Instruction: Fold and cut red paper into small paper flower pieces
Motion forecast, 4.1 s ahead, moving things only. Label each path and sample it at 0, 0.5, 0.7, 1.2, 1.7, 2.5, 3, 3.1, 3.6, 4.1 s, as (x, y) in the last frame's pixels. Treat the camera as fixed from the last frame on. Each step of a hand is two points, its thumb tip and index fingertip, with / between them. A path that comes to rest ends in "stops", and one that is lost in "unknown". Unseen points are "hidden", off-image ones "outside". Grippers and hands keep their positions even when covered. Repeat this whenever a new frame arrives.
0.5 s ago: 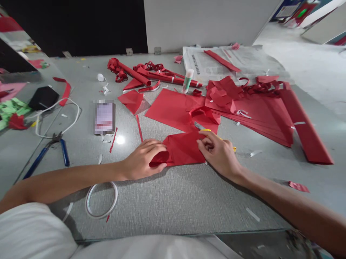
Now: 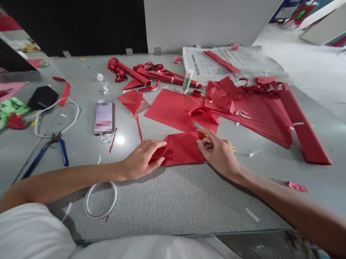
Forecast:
left hand: (161, 156)/(169, 146) (158, 153)/(169, 145) (155, 150)/(168, 142) (147, 145)/(161, 145) (156, 151)/(168, 148) (154, 154)/(174, 153) stops
right hand: (197, 139)/(192, 132) (196, 139)/(191, 133) (197, 139)/(191, 134) (198, 140)/(191, 134) (198, 140)/(191, 134) (193, 143)/(190, 129) (184, 162)/(172, 157) (184, 162)/(172, 157) (189, 156)/(174, 151) (194, 142)/(189, 126)

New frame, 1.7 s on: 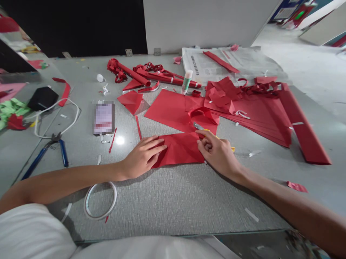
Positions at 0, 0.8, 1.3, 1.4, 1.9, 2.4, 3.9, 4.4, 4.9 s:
left hand: (155, 151)/(168, 148) (154, 155)/(173, 153) stops
right hand: (198, 140)/(191, 134) (193, 143)/(189, 129) (184, 162)/(172, 158) (184, 162)/(172, 158) (188, 157)/(174, 151) (193, 142)/(189, 126) (189, 155)/(175, 149) (190, 154)/(175, 148) (192, 146)/(183, 134)

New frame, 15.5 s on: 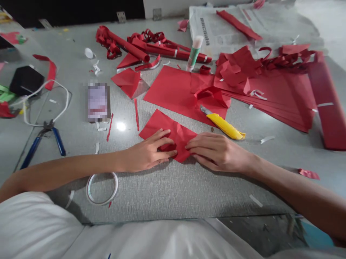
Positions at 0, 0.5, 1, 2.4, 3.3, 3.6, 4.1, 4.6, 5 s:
folded red paper piece: (172, 137) (175, 136) (174, 136) (175, 136) (176, 137) (176, 137) (175, 139) (174, 145) (171, 149)
left hand: (164, 158)/(176, 155) (165, 161)/(174, 161) (161, 158)/(178, 161) (158, 155)/(177, 157) (154, 159)/(177, 158) (157, 161)/(179, 157) (163, 156)/(169, 146) (162, 148)/(175, 145) (161, 146)/(173, 131)
right hand: (192, 152)/(184, 156) (188, 138)/(189, 146) (189, 133)/(191, 140) (188, 129)/(187, 134) (209, 158)/(198, 138) (200, 142)/(189, 123) (197, 140)/(193, 147) (193, 131)/(193, 121) (182, 144)/(174, 137)

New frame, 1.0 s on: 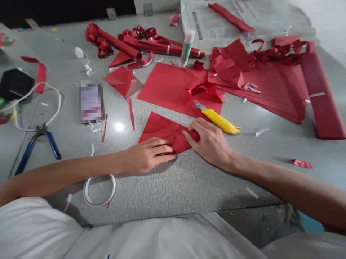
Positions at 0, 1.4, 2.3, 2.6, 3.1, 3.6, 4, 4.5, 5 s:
folded red paper piece: (170, 134) (171, 133) (173, 134) (172, 135) (170, 137) (170, 142) (167, 146) (168, 148) (165, 150)
left hand: (158, 156)/(175, 159) (155, 153)/(174, 154) (152, 158)/(174, 156) (155, 160)/(176, 154) (160, 154)/(166, 144) (157, 146)/(171, 143) (158, 144)/(169, 129) (159, 146)/(171, 140) (159, 144)/(165, 137)
right hand: (185, 130)/(187, 137) (184, 126)/(183, 131) (205, 153)/(194, 135) (195, 139)/(184, 120) (192, 137)/(189, 144) (188, 128)/(189, 118) (178, 141)/(170, 135) (184, 133)/(168, 127) (185, 147)/(173, 142)

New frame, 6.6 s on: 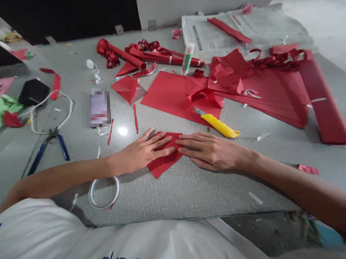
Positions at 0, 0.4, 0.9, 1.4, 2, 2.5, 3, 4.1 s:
folded red paper piece: (165, 155) (166, 153) (173, 150) (177, 143) (180, 145) stops
left hand: (151, 152)/(173, 149) (154, 150)/(170, 146) (157, 150)/(169, 146) (158, 153)/(167, 154) (156, 160)/(170, 163) (158, 163)/(172, 165) (154, 158)/(174, 162) (157, 161)/(171, 166)
right hand: (190, 158)/(173, 154) (189, 159)/(174, 156) (184, 183)/(173, 163) (190, 142)/(185, 146) (189, 136)/(189, 142) (188, 136)/(188, 141) (188, 138)/(186, 142) (186, 137)/(184, 142)

